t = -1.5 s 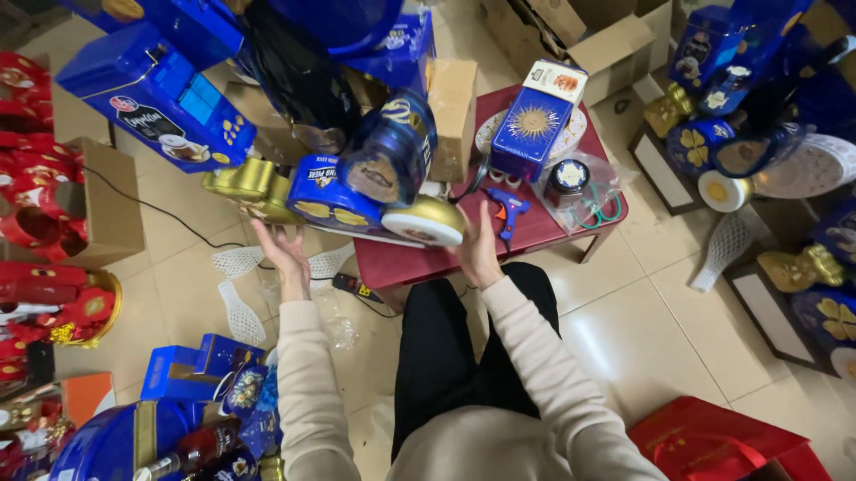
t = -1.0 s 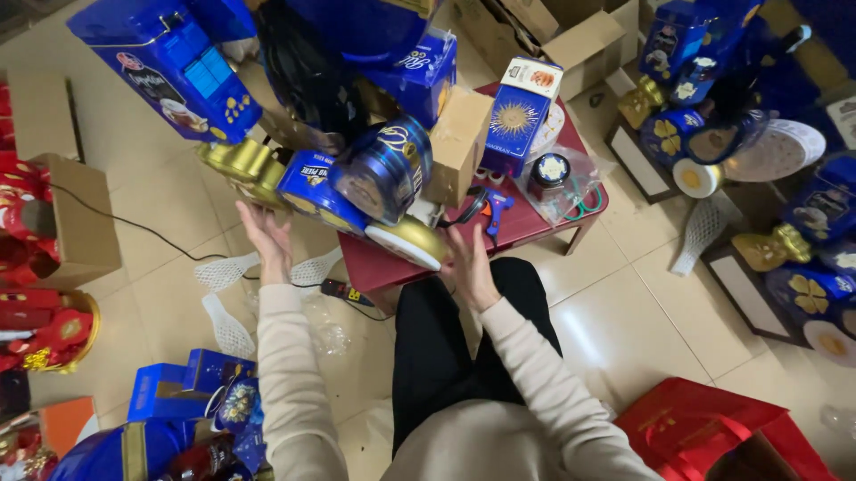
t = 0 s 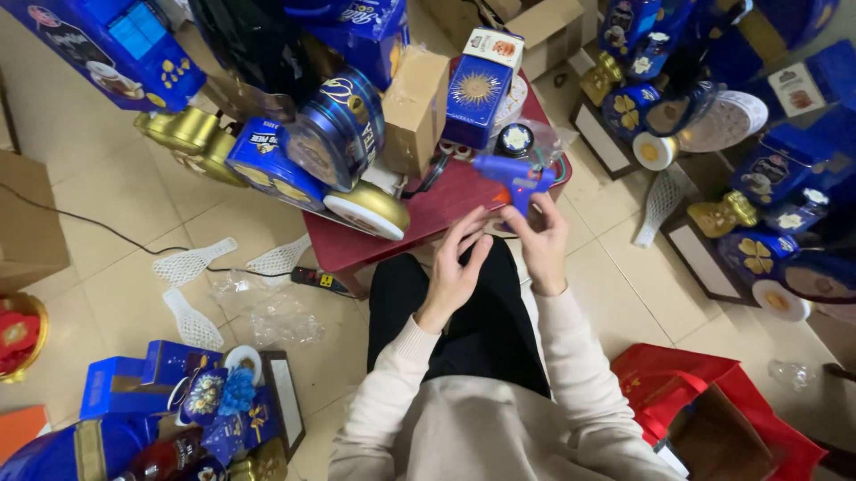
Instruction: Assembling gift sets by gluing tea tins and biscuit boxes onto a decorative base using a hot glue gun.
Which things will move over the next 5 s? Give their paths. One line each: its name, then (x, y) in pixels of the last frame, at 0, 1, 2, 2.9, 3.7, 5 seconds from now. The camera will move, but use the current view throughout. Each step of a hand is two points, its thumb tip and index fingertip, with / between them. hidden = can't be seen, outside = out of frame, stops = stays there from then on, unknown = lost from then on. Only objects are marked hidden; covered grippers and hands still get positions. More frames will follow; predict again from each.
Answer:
blue hot glue gun: (515, 178) (481, 212) (485, 198) (483, 204) (493, 205) (555, 154)
small dark jar with flower lid: (515, 142) (516, 131) (449, 165) stops
clear plastic zip bag: (546, 144) (546, 144) (509, 146) (498, 155) (509, 177) (552, 205)
left hand: (491, 237)/(484, 208) (476, 226)/(476, 220) (489, 237)/(483, 236) (492, 239)/(488, 237) (500, 244)/(494, 239) (530, 212)/(510, 209)
right hand: (502, 209)/(513, 196) (497, 162)/(534, 113) (525, 163)/(540, 152) (506, 171)/(506, 163) (541, 200)/(532, 181) (600, 200)/(601, 184)

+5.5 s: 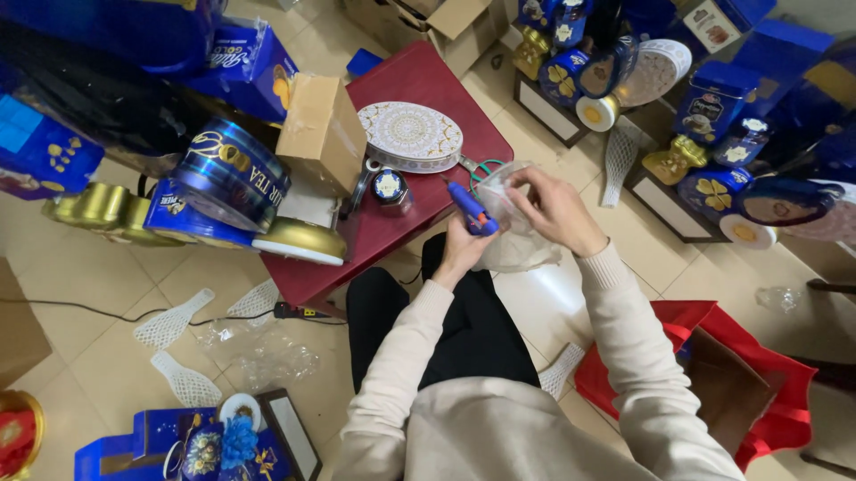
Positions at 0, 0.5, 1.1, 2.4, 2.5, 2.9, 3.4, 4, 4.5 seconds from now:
blue hot glue gun: (472, 210) (450, 231) hidden (370, 118) (372, 119) (306, 46) stops
tall blue cookie tin with sun emblem and cream label: (362, 63) (362, 63) (362, 63) (362, 63) (362, 63) (362, 63) (362, 63) outside outside
clear plastic zip bag: (515, 224) (588, 238) hidden hidden hidden (498, 110) stops
translucent glue stick: hidden hidden (466, 178) (421, 181) stops
left hand: (509, 225)/(486, 223) (497, 229)/(479, 215) (456, 252)/(445, 236) (407, 221)/(387, 213) (409, 220)/(390, 215) (430, 194)/(413, 190) (426, 171)/(415, 175) (418, 144)/(410, 149) (411, 140)/(400, 149)
right hand: (512, 193)/(509, 182) (602, 208)/(611, 204) (519, 141)/(522, 138) (441, 210)/(437, 211) (439, 213)/(435, 213) (438, 179)/(434, 180) (427, 159)/(441, 157) (420, 157)/(454, 129) (411, 154)/(453, 132)

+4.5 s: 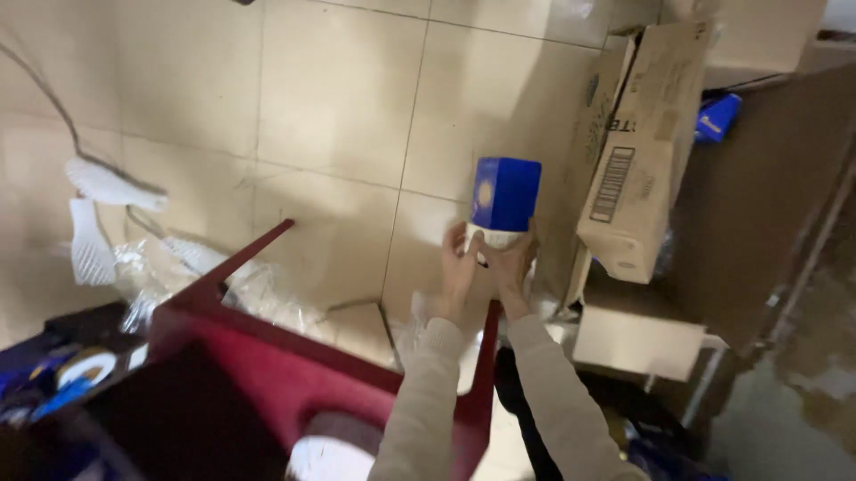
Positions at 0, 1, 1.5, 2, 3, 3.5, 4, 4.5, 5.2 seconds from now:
blue hot glue gun: outside outside outside (474, 273) (450, 429) hidden hidden outside outside
tall blue cookie tin with sun emblem and cream label: (503, 203) (429, 230) (364, 388) stops
maroon plastic chair: (322, 429) (322, 429) (322, 429) (322, 429) hidden hidden (487, 343) (424, 424) (424, 424)
left hand: (482, 230)/(463, 222) (485, 257)/(423, 236) (454, 273)/(435, 254) (474, 299)/(465, 272) (486, 250)/(483, 242) (482, 317)/(486, 306) (499, 311)/(497, 306) (403, 340)/(395, 339) (359, 309)/(364, 298)
right hand: (475, 235)/(531, 218) (470, 229)/(476, 214) (506, 238)/(505, 229) (479, 274)/(479, 282) (495, 195)/(511, 189) (501, 212)/(516, 183) (498, 241)/(482, 236) (417, 287)/(460, 314) (441, 272)/(487, 306)

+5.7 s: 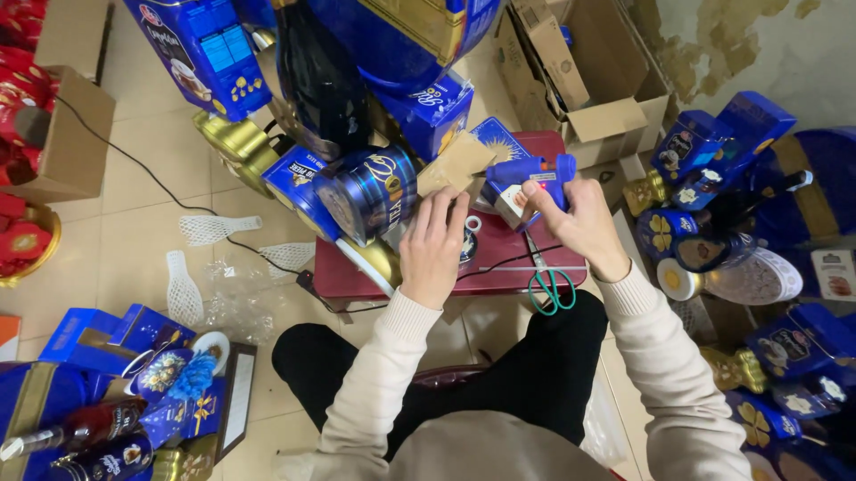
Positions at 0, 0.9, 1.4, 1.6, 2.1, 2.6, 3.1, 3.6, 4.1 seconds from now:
blue hot glue gun: (532, 175) (552, 173) (558, 168) (560, 166) (561, 171) (543, 193) (543, 192) (549, 191) (542, 195)
right hand: (525, 185)/(545, 233) (547, 183)/(556, 230) (550, 178)/(555, 222) (553, 174)/(558, 226) (552, 180)/(554, 227) (537, 203)/(527, 236) (537, 203)/(532, 244) stops

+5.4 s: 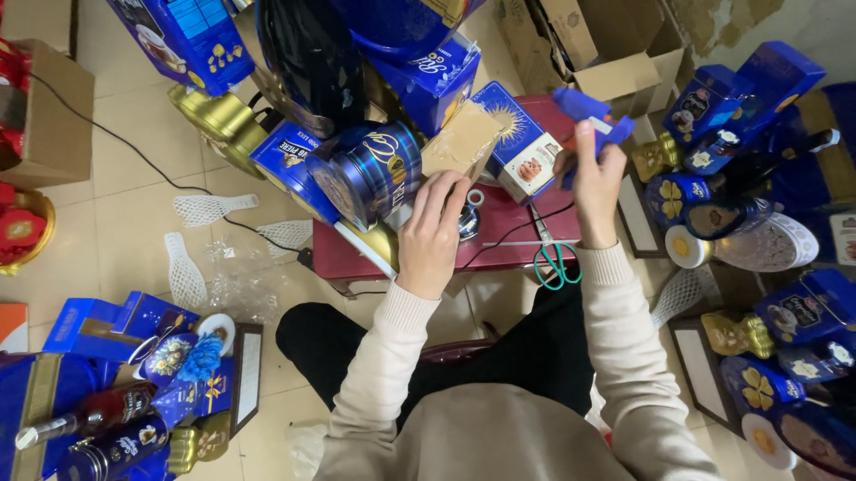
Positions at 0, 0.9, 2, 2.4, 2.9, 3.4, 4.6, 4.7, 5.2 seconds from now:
blue hot glue gun: (590, 120) (506, 238) (506, 238) (506, 238) (506, 238) (506, 238) hidden hidden hidden
tall blue cookie tin with sun emblem and cream label: (516, 140) (516, 140) (667, 99) (602, 99) (574, 87) (563, 90) (607, 122) (612, 123) (618, 111)
left hand: (452, 192)/(470, 178) (455, 192)/(471, 178) (463, 209)/(474, 183) (467, 204)/(477, 181) (471, 208)/(479, 188) (521, 194)/(485, 174) (571, 159)/(615, 134) (568, 164)/(614, 138) (561, 157)/(609, 127)
right hand: (584, 124)/(559, 147) (546, 216)/(549, 236) (745, 73)/outside (624, 99)/outside (583, 59)/outside (574, 48)/outside (671, 158)/(766, 46) (782, 193)/(806, 74) (518, 236)/(529, 239)

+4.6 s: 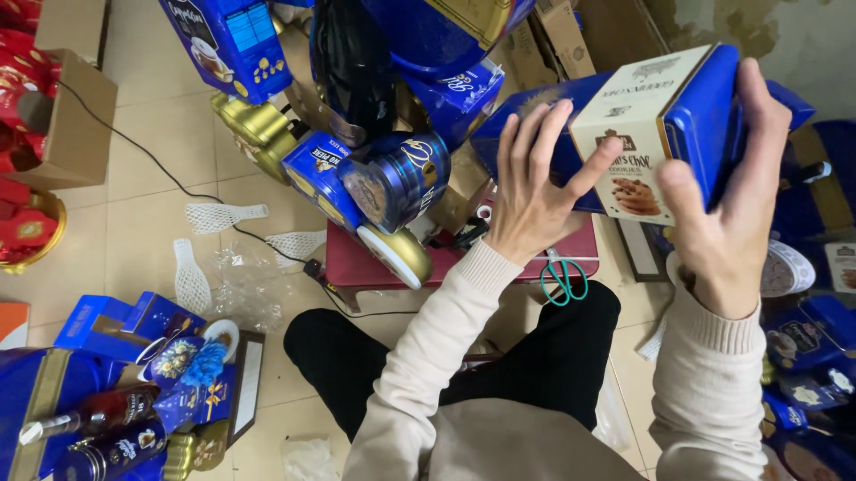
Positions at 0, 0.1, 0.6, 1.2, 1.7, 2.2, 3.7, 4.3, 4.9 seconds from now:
blue hot glue gun: hidden hidden hidden hidden outside (523, 26) (543, 30) (549, 28) (561, 14)
tall blue cookie tin with sun emblem and cream label: (609, 138) (613, 140) (618, 130) (617, 136) (620, 154) (626, 167) (622, 167) (622, 165) (601, 155)
left hand: (575, 173)/(616, 146) (572, 177)/(616, 149) (566, 171)/(611, 140) (585, 175)/(617, 146) (606, 174)/(629, 158) (617, 182)/(633, 174) (608, 176)/(630, 174) (612, 177)/(631, 173) (580, 173)/(621, 159)
right hand: (667, 163)/(746, 69) (764, 194)/(781, 94) (521, 250)/(531, 253) (638, 212)/(649, 198) (643, 32)/(623, 45) (545, 67)/(588, 71) (562, 61)/(584, 81) (566, 62)/(589, 79) (557, 56)/(594, 78)

